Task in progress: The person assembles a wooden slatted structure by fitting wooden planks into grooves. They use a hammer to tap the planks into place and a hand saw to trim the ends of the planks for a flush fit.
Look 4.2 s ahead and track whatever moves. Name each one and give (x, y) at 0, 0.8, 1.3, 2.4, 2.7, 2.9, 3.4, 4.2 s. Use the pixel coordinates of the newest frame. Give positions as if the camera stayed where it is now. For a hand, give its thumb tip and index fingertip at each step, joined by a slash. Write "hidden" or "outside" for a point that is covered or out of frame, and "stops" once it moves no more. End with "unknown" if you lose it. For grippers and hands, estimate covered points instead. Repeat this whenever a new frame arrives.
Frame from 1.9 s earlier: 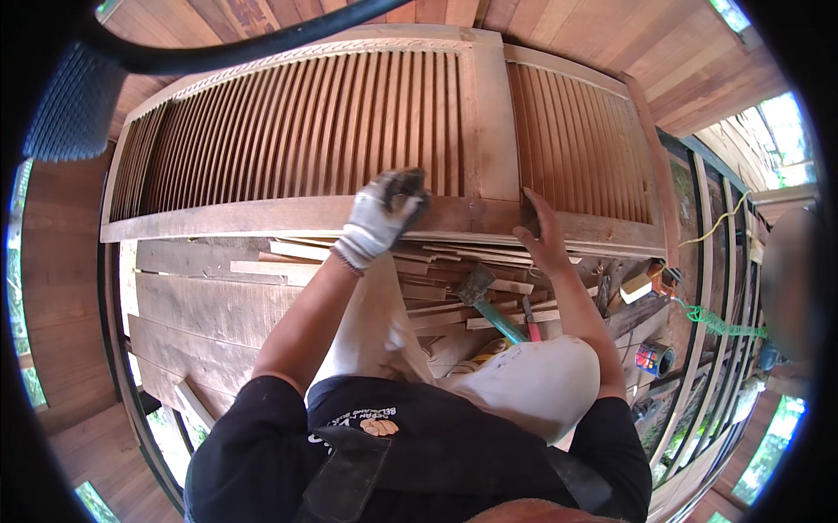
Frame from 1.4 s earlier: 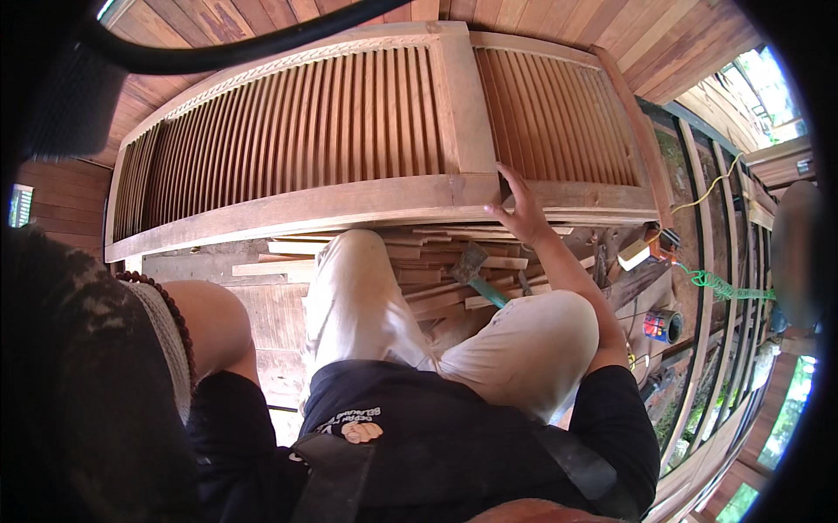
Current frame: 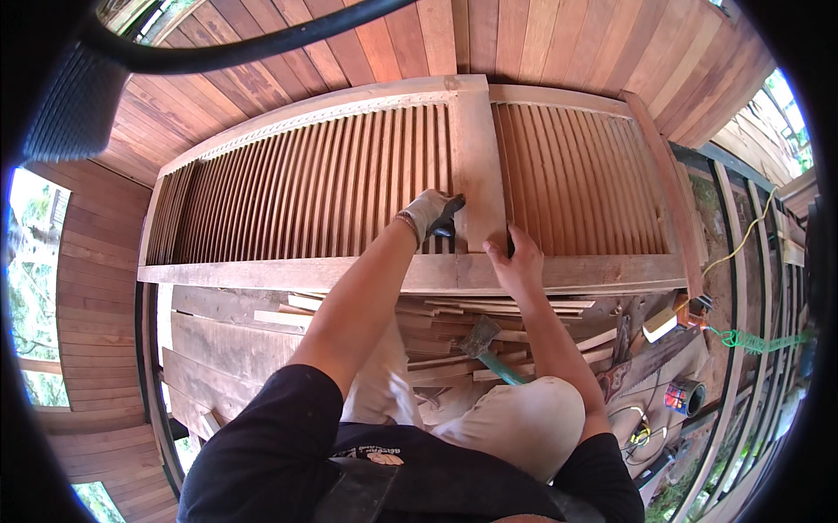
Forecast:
wide wooden rail with dowels: (479, 170) (485, 173) (508, 188) (604, 261) stops
long thin wooden slat: hidden hidden hidden (603, 203) (598, 215) (620, 247) (612, 299) (612, 332)
long wooden frame side beam: (308, 275) (317, 274) (333, 267) stops
left hand: (466, 203)/(461, 212) (467, 302)/(462, 253) (480, 186)/(482, 202) (607, 204)/(602, 200) (591, 244)/(589, 228) (599, 281)/(599, 271) (608, 313)/(603, 314) (631, 332)/(618, 342)
right hand: (490, 246)/(512, 225) (496, 227)/(519, 220) (535, 237)/(531, 238) (633, 305)/(631, 300) (615, 336)/(618, 340) (580, 339)/(587, 346) (590, 338)/(610, 342) (672, 305)/(679, 299)

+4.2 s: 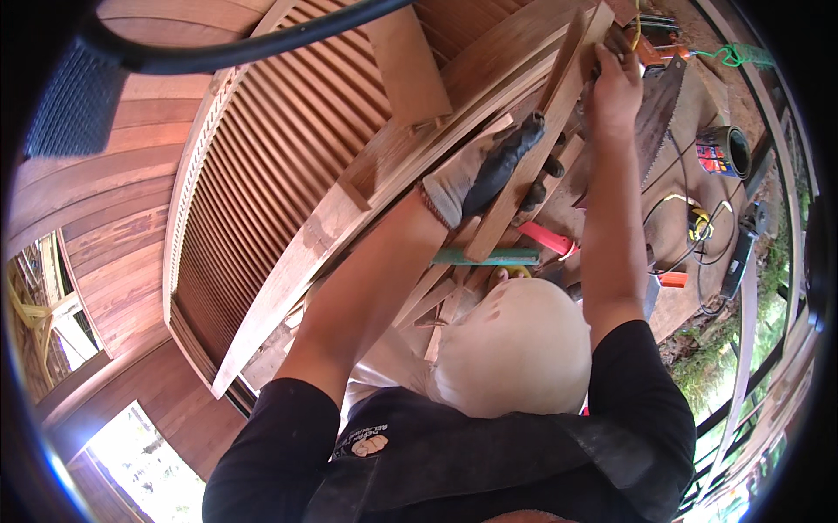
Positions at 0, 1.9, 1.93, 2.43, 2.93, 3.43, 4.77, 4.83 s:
long thin wooden slat: (540, 137) (564, 152) (564, 153) (563, 148) (568, 148) (545, 118) outside outside
left hand: (545, 128)/(552, 147) (565, 144)/(575, 179) (566, 144)/(576, 179) (570, 141)/(578, 175) (570, 145)/(575, 175) (488, 169)/(471, 136) outside outside
right hand: (600, 49)/(606, 35) (609, 45)/(612, 36) (610, 46)/(612, 36) (610, 45)/(613, 32) (615, 46)/(616, 37) (627, 61)/(613, 66) (627, 211)/(637, 216) (640, 198)/(651, 201)

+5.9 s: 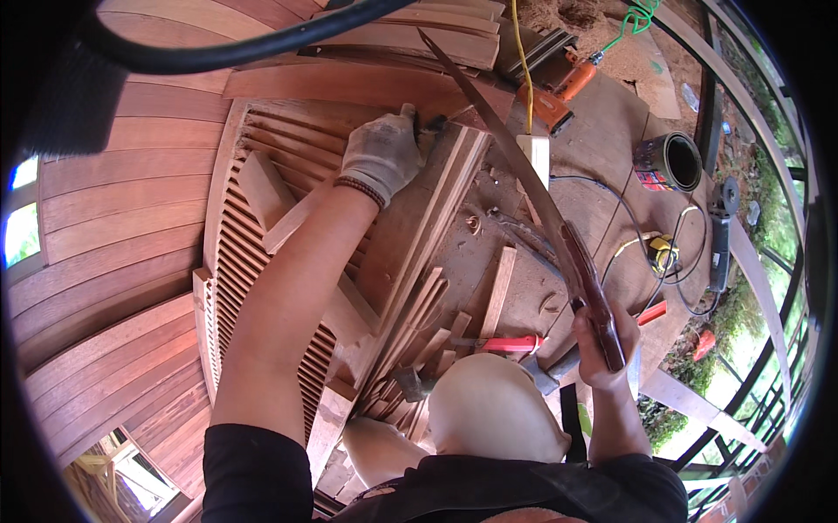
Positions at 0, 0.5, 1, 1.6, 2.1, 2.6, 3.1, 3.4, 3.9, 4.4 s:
long thin wooden slat: (360, 167) (357, 167) (359, 171) (360, 166) (361, 160) (352, 156) (434, 283) (444, 287) (502, 275) (305, 334)
short thin wooden slat: hidden hidden hidden hidden hidden hidden (366, 244) (397, 251) (481, 324) hidden
hand saw with reddish-brown handle: (540, 196) (513, 147) (527, 175) (513, 143) (539, 209) (579, 199) (550, 220) stops
left hand: (425, 131)/(402, 117) (423, 130)/(403, 117) (427, 131)/(405, 118) (430, 125)/(409, 115) (434, 120)/(407, 112) (419, 104)/(393, 90) (357, 234)/(383, 219) (392, 250)/(400, 239) (455, 296)/(455, 288) (358, 404)/(312, 385)
right hand: (576, 314)/(584, 312) (552, 247)/(556, 239) (560, 288)/(569, 285) (554, 246)/(559, 247) (564, 304)/(569, 296) (575, 284)/(582, 283) (474, 324)/(472, 302) (479, 340)/(477, 314) (513, 312)/(513, 300) (284, 328)/(280, 316)

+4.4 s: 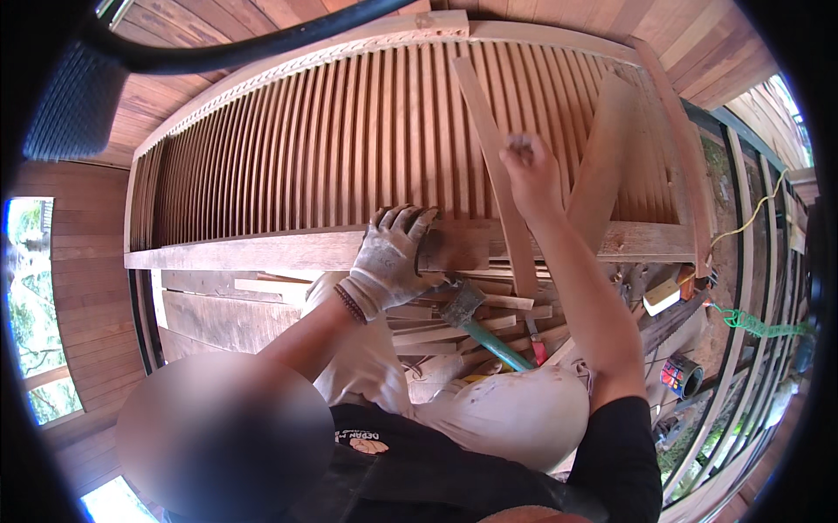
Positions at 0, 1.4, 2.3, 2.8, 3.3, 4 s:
wide wooden rail with dowels: (602, 163) (500, 120) (492, 124) (493, 122) (492, 128) (489, 113)
long thin wooden slat: (500, 177) (457, 129) (460, 134) (464, 134) (464, 141) (461, 129)
left hand: (435, 271)/(431, 206) (459, 136)/(456, 137) (456, 138)/(454, 142) (462, 142)/(459, 148) (458, 145)/(455, 150) (462, 151)/(457, 158)
right hand: (501, 150)/(506, 141) (494, 159)/(525, 113) (476, 149)/(512, 106) (491, 130)/(513, 105) (494, 129)/(513, 110) (494, 136)/(512, 113)

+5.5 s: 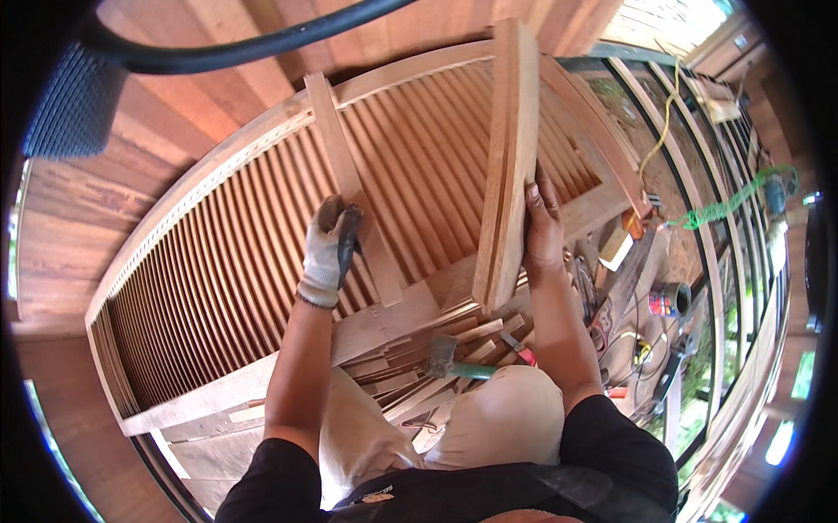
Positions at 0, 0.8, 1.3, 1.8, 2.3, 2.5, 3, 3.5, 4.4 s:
wide wooden rail with dowels: (508, 163) (560, 238) (547, 245) (536, 248) (533, 254) (528, 258) (531, 262) (522, 249) (520, 258)
long thin wooden slat: (351, 190) (540, 244) (524, 253) (510, 257) (503, 259) (495, 257) (500, 265) (493, 254) (490, 262)
left hand: (352, 211)/(350, 198) (526, 294)/(524, 276) (515, 288)/(513, 276) (501, 283)/(500, 281) (494, 279)/(496, 275) (487, 279)/(491, 269) (488, 282)/(488, 266) (484, 285)/(485, 276) (481, 278)/(482, 268)
right hand: (529, 184)/(527, 159) (571, 268)/(574, 236) (561, 263)/(561, 235) (543, 269)/(552, 239) (540, 273)/(548, 241) (538, 276)/(545, 245) (541, 268)/(545, 239) (529, 270)/(541, 239) (527, 264)/(532, 237)

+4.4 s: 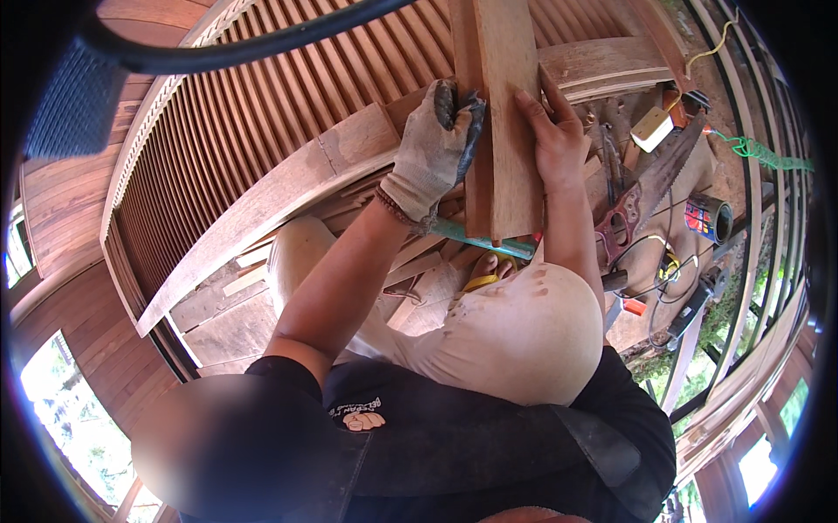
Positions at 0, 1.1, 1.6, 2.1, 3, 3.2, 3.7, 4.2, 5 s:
wide wooden rail with dowels: (512, 89) (349, 38) (350, 32) (337, 36) (329, 42) (332, 45) (328, 52) (331, 51) (321, 46)
long thin wooden slat: (473, 92) (319, 59) (322, 53) (312, 58) (301, 65) (304, 67) (302, 74) (304, 71) (296, 63)
long wooden frame side beam: (251, 209) (251, 209) (251, 209) (251, 209) (244, 230) (249, 227) (254, 228) (255, 226) (238, 206)
left hand: (460, 110)/(464, 99) (324, 21)/(312, 25) (325, 25)/(323, 39) (315, 37)/(312, 40) (359, 203)/(330, 147) (359, 205)/(332, 148) (357, 212)/(326, 153) (353, 211)/(321, 146) (362, 205)/(330, 142)
right hand: (518, 92)/(532, 70) (336, 35)/(359, 5) (340, 33)/(364, 7) (322, 32)/(345, 8) (336, 43)/(356, 16) (337, 44)/(357, 15) (336, 48)/(349, 18) (331, 48)/(356, 18) (356, 134)/(361, 83)

